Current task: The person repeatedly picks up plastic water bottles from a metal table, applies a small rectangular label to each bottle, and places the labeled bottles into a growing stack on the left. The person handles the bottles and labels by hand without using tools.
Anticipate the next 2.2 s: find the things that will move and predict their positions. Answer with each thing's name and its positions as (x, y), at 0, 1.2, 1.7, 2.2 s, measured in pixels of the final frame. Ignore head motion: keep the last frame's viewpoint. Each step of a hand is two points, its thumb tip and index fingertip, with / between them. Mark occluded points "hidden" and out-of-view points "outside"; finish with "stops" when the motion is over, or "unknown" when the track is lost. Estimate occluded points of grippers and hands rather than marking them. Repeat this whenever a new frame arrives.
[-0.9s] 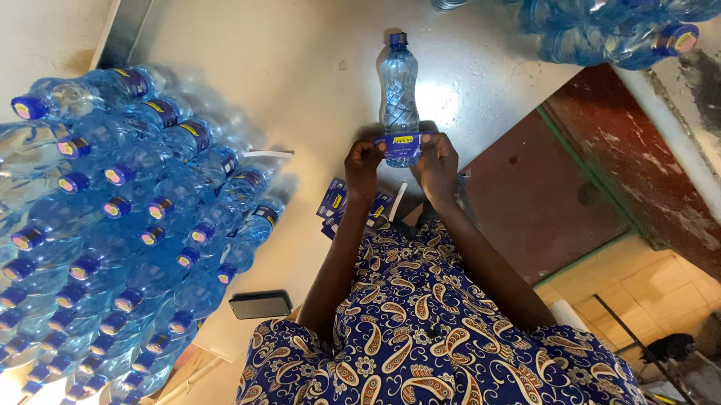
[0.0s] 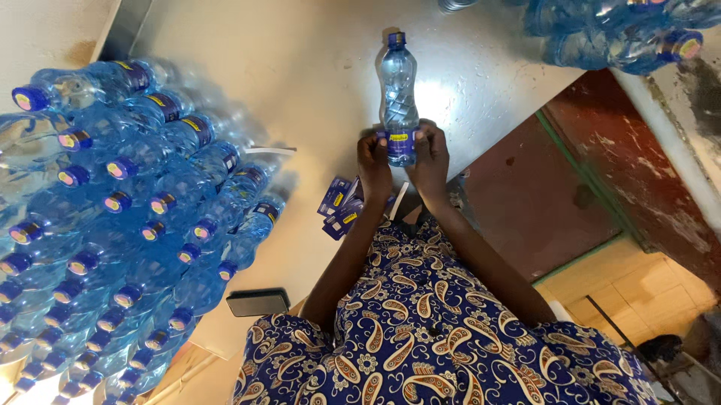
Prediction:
clear plastic water bottle with blue cap: (398, 100) (387, 117) (345, 148) (330, 142)
small blue and yellow label: (400, 143) (412, 155) (377, 178) (364, 179)
left hand: (384, 140)/(384, 138) (403, 162)/(399, 127) (319, 136)/(347, 114) (328, 141)/(327, 116)
right hand: (423, 133)/(420, 135) (422, 122)/(383, 137) (393, 150)/(375, 148) (383, 165)/(368, 141)

